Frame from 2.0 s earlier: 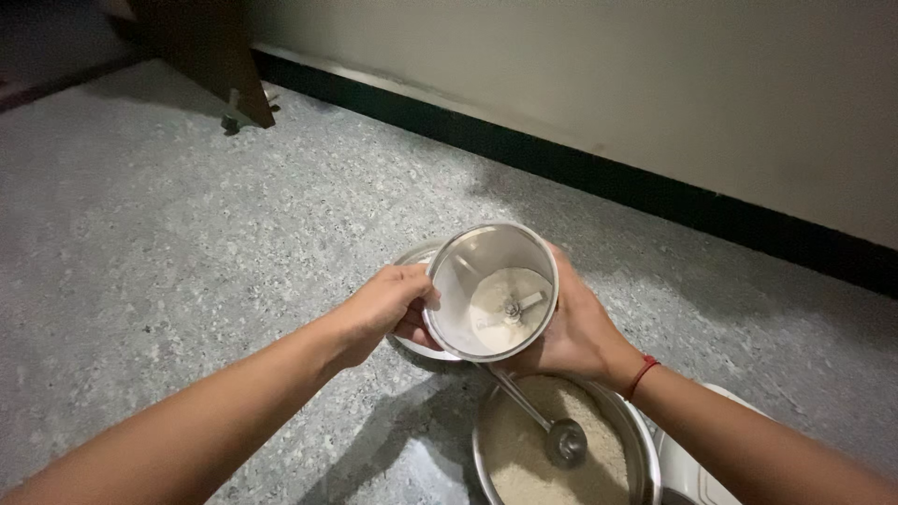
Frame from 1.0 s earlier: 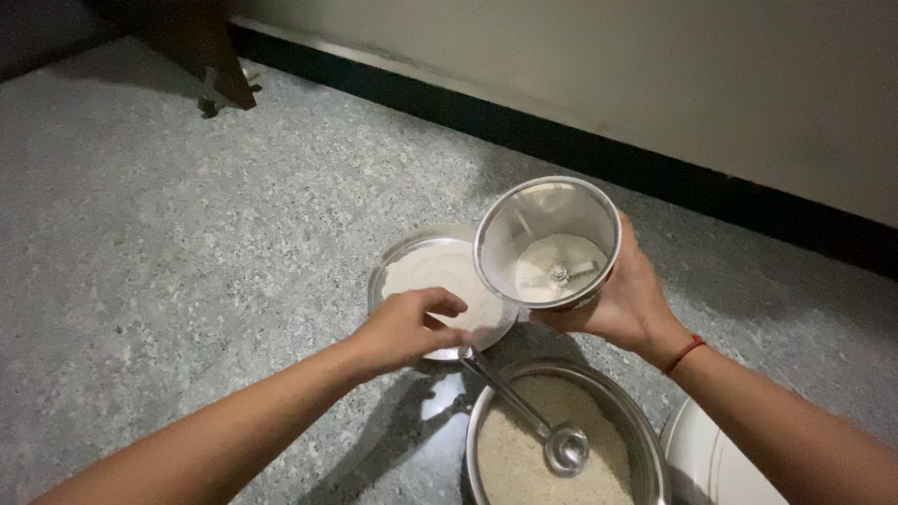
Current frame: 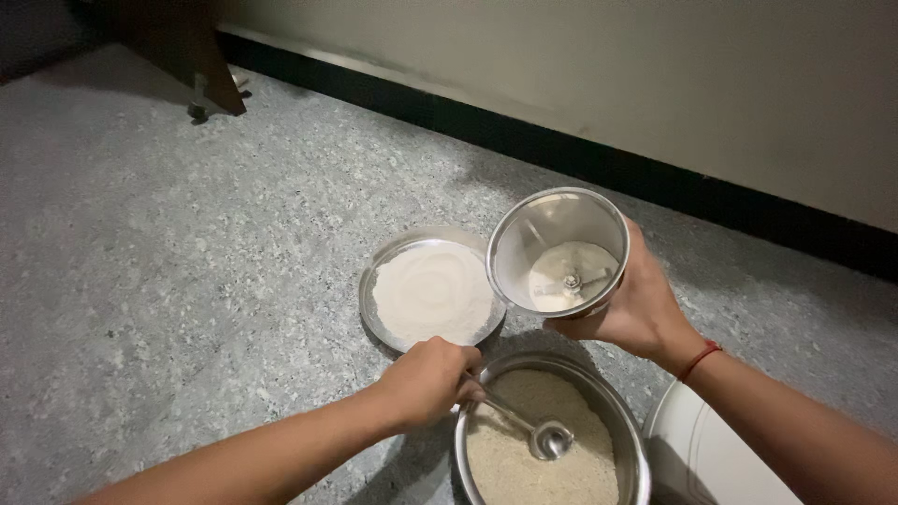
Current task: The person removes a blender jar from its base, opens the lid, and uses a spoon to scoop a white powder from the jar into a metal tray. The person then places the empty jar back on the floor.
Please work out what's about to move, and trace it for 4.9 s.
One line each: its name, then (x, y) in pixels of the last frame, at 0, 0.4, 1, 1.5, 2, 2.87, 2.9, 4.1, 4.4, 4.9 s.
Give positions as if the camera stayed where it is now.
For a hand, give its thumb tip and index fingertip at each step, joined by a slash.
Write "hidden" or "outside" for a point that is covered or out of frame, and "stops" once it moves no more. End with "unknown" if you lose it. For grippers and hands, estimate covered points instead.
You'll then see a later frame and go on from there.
steel blender jar: (560, 255) (558, 258) (558, 262) (532, 261) (494, 261) (474, 249) (474, 249) (462, 259) stops
long steel spoon: (512, 417) (502, 407) (482, 408) (434, 342) (413, 256) (396, 221) (397, 221) (413, 246) stops
left hand: (477, 395)/(472, 384) (467, 389)/(459, 384) (428, 394)/(428, 381) (352, 336)/(367, 342) (359, 275)/(364, 266) (375, 253)/(378, 239) (377, 253)/(382, 239) (385, 281)/(408, 259) (391, 283)/(411, 262) (387, 290)/(410, 268)
right hand: (554, 340)/(581, 216) (552, 339)/(583, 215) (556, 339)/(582, 217) (534, 325)/(556, 212) (508, 328)/(510, 211) (493, 306)/(480, 199) (493, 308)/(479, 198) (490, 310)/(456, 207) (481, 313)/(452, 207) (489, 309)/(454, 207)

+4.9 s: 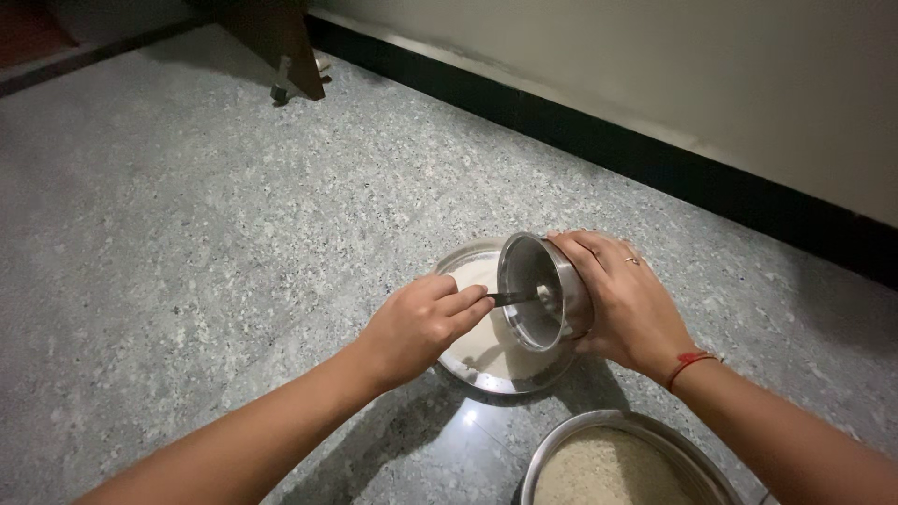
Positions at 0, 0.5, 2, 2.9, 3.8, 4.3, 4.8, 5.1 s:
long steel spoon: (508, 297) (499, 303) (474, 304) (480, 288) (499, 294) (499, 299) stops
left hand: (459, 322)/(488, 301) (450, 327)/(476, 306) (411, 326)/(443, 305) (422, 301)/(445, 289) (452, 311)/(475, 296) (453, 310)/(478, 299) (452, 314)/(476, 302) (454, 306)/(473, 300)
right hand: (571, 356)/(547, 234) (563, 356)/(545, 238) (567, 340)/(560, 236) (569, 359)/(568, 248) (547, 357)/(561, 240) (554, 355)/(560, 241) (560, 351)/(561, 238) (559, 349)/(563, 237)

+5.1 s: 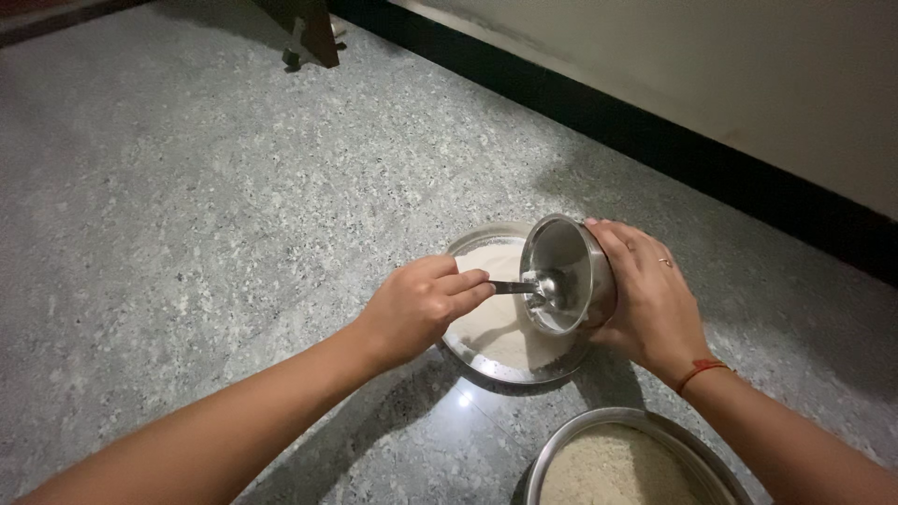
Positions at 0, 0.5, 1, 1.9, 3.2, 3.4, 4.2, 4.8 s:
long steel spoon: (512, 288) (506, 288) (501, 288) (492, 280) (533, 284) stops
left hand: (470, 291)/(490, 285) (457, 295)/(480, 286) (454, 294)/(478, 285) (432, 294)/(457, 280) (473, 299)/(500, 284) (479, 300)/(503, 287) (491, 307)/(515, 291) (484, 302)/(508, 288)
right hand: (574, 341)/(588, 226) (580, 338)/(593, 225) (579, 336)/(595, 224) (591, 337)/(604, 229) (569, 340)/(610, 223) (569, 342)/(603, 223) (580, 342)/(589, 224) (583, 339)/(588, 224)

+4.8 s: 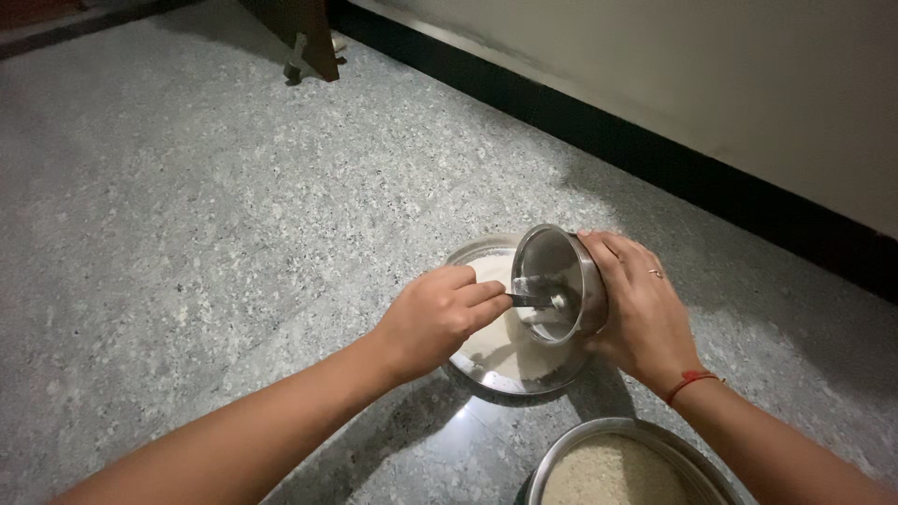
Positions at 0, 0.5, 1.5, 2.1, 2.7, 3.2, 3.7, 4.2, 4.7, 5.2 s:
steel blender jar: (557, 285) (561, 282) (563, 280) (567, 280) (569, 281) (571, 287) (571, 302) (562, 307) (556, 307) (552, 309)
long steel spoon: (528, 300) (516, 299) (503, 297) (492, 297) (475, 296) (499, 284) (527, 290) (527, 298) stops
left hand: (482, 313)/(505, 298) (467, 310)/(492, 296) (454, 301)/(477, 294) (438, 308)/(463, 295) (420, 309)/(445, 295) (452, 291)/(473, 282) (475, 308)/(499, 291) (480, 321)/(502, 303) stops
right hand: (580, 348)/(583, 236) (578, 344)/(583, 236) (568, 338)/(585, 234) (575, 335)/(589, 236) (575, 338)/(593, 231) (575, 352)/(603, 238) (577, 372)/(603, 250) (572, 379)/(587, 250) (565, 376)/(579, 249) (564, 375)/(575, 254)

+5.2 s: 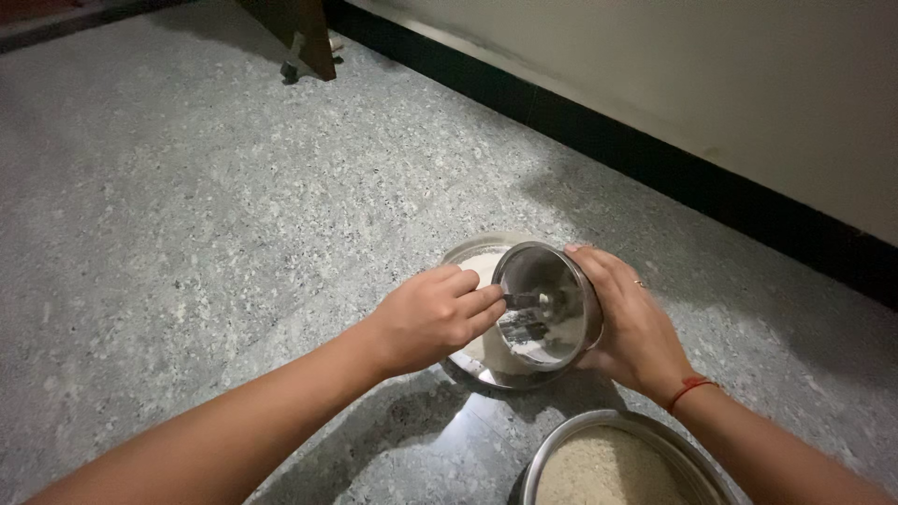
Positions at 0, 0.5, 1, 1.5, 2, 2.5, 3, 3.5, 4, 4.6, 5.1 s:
steel blender jar: (546, 306) (547, 298) (548, 294) stops
long steel spoon: (521, 300) (518, 297) (512, 295) (502, 294) (493, 294) (484, 294) (475, 294) (499, 288) (513, 289) (518, 302) (523, 308)
left hand: (474, 319)/(499, 301) (471, 318)/(495, 298) (469, 314)/(489, 297) (456, 314)/(480, 295) (448, 307)/(471, 292) (435, 309)/(461, 293) (428, 304)/(452, 292) (451, 302)/(474, 288) (466, 303)/(489, 290) (469, 310)/(488, 299) (475, 318)/(495, 305)
right hand: (557, 370)/(568, 252) (561, 363)/(566, 246) (567, 356)/(558, 241) (570, 339)/(561, 244) (562, 337)/(560, 240) (569, 333)/(566, 237) (569, 339)/(573, 240) (566, 352)/(578, 242) (553, 348)/(585, 246) (552, 348)/(585, 243) (548, 342)/(586, 241)

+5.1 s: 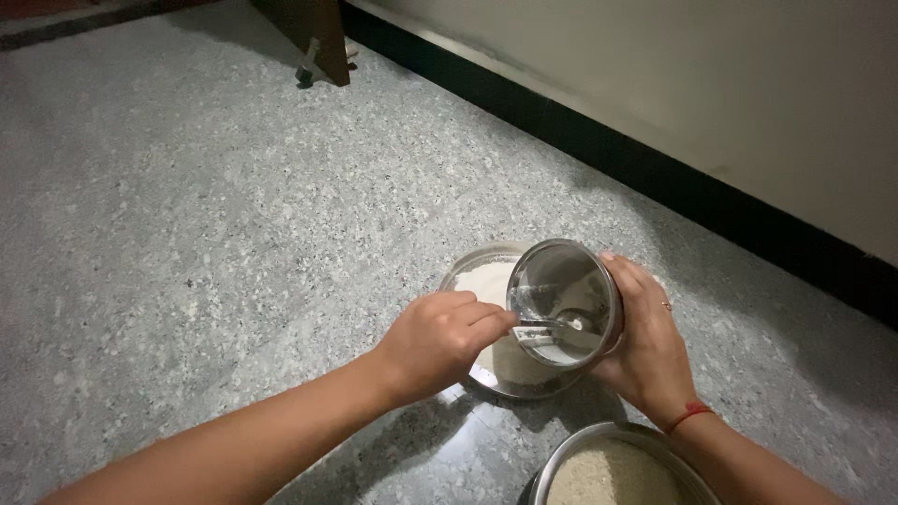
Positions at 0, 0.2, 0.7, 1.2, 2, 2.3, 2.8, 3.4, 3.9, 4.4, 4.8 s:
steel blender jar: (565, 303) (563, 304) (559, 305) (555, 308) (559, 307) (564, 304) (569, 298) (568, 294) (574, 292) (582, 292) (570, 303)
long steel spoon: (539, 323) (541, 326) (548, 332) (537, 323) (531, 319) (524, 318) (515, 315) (504, 310) (494, 309) (498, 298) (524, 291)
left hand: (490, 330)/(511, 318) (494, 343)/(514, 322) (504, 348)/(521, 326) (492, 337)/(513, 325) (487, 331)/(507, 320) (482, 330)/(505, 318) (473, 325)/(492, 315) (460, 318)/(481, 309) (449, 318)/(466, 307) (444, 311)/(465, 300) (475, 307)/(496, 294)
right hand: (559, 357)/(602, 257) (562, 358)/(601, 258) (558, 365)/(593, 258) (561, 362)/(586, 258) (568, 364)/(586, 262) (571, 364)/(592, 259) (575, 356)/(599, 255) (579, 356)/(599, 252) (581, 358)/(602, 251) (581, 353)/(623, 254) (565, 363)/(614, 260)

